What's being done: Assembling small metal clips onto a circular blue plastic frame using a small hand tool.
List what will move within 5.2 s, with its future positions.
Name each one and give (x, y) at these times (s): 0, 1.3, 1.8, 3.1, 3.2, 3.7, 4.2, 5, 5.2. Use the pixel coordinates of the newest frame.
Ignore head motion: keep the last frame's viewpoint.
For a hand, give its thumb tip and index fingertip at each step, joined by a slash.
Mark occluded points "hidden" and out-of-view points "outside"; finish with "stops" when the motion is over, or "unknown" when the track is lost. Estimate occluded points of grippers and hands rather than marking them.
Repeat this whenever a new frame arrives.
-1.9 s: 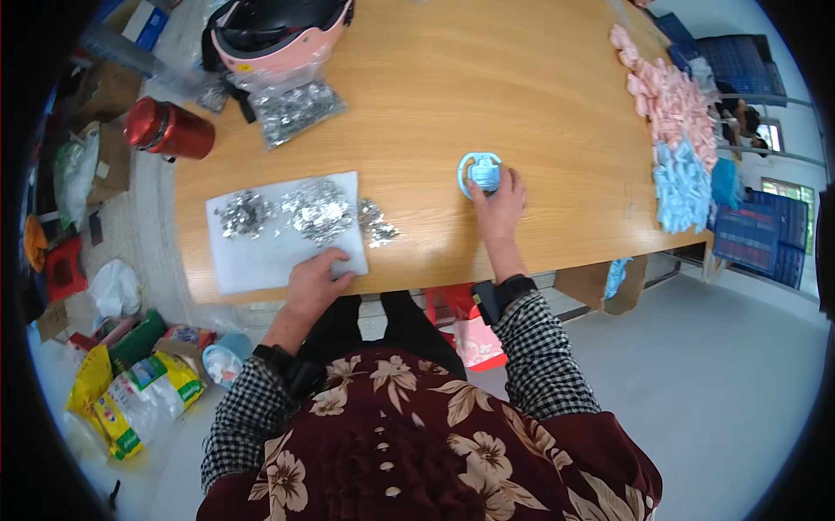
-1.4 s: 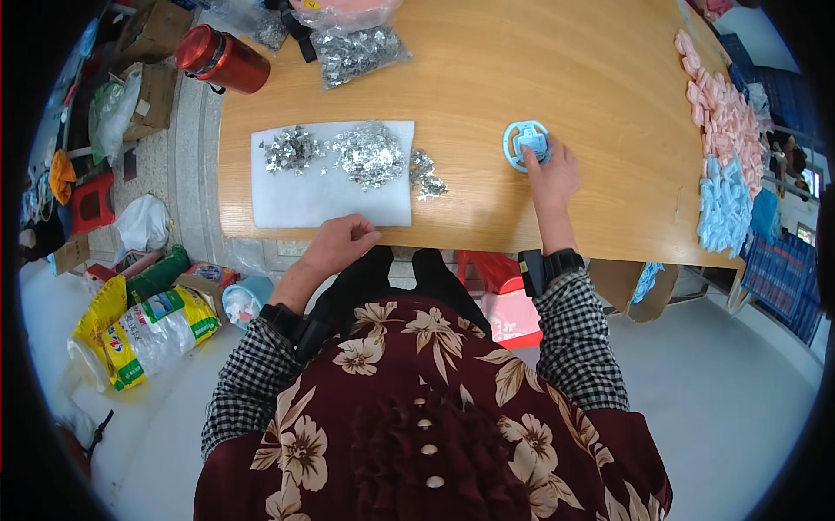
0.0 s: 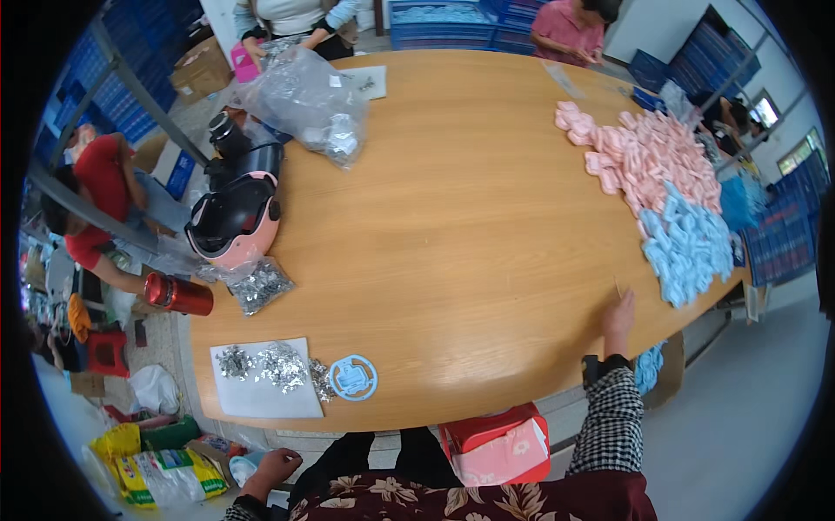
thin stick-like hand tool: (617, 289) (416, 427) (389, 437) (382, 469) (384, 469) (409, 454) (420, 451) (405, 441) (405, 433)
left hand: (301, 459)/(296, 458) (276, 407)/(278, 405) (234, 385)/(235, 380) (269, 375)/(270, 374) (268, 375)/(269, 375) (238, 338)/(238, 333) (245, 348)/(245, 346) (267, 369)/(266, 361) (331, 391)/(327, 374)
right hand: (617, 304)/(629, 290) (455, 423)/(453, 421) (416, 421)/(429, 425) (410, 467)/(423, 471) (411, 465)/(424, 469) (432, 446)/(444, 452) (445, 441)/(455, 448) (427, 437)/(433, 433) (426, 433)/(430, 427)

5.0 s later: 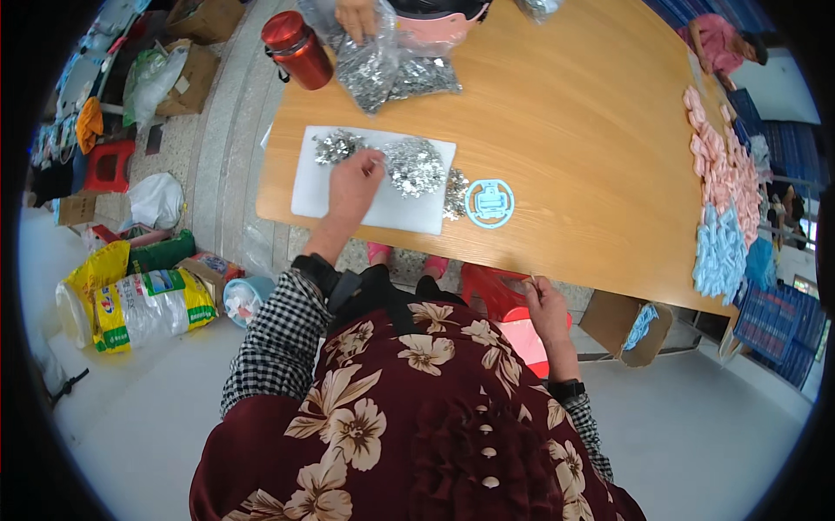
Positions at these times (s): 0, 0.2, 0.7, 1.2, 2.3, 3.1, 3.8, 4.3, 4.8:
thin stick-like hand tool: (534, 280) (531, 272) (519, 194) (514, 217) (504, 183) stops
left hand: (381, 167)/(380, 158) (456, 210)/(457, 191) (474, 226)/(499, 205) (466, 219)/(489, 199) (516, 270)/(510, 265) (518, 251)/(500, 255) (498, 212)/(485, 245) (544, 223)/(527, 234) (634, 290)/(652, 262)
right hand: (528, 286)/(530, 283) (526, 281)/(528, 277) (517, 208)/(521, 211) (514, 245)/(522, 231) (504, 368)/(502, 367) (502, 362)/(500, 360) (570, 339)/(566, 339) (596, 359)/(593, 357) (612, 390)/(607, 390)

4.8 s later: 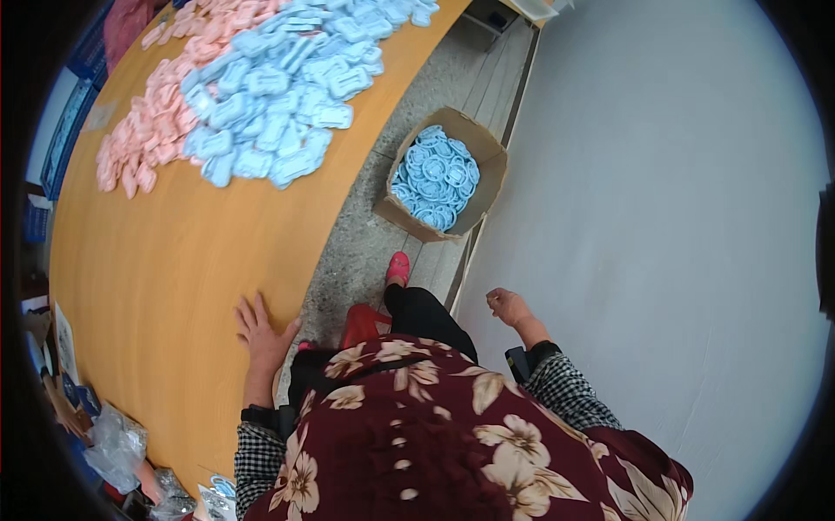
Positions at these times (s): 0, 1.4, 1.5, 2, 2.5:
left hand: (296, 325)/(258, 292) (308, 299)/(267, 287) (303, 299)/(269, 283) (294, 390)/(304, 380) (337, 469)/(337, 464)
right hand: (488, 300)/(488, 298) (453, 224)/(454, 228) (434, 214)/(433, 218) (297, 203)/(303, 212) (188, 366)/(188, 370)

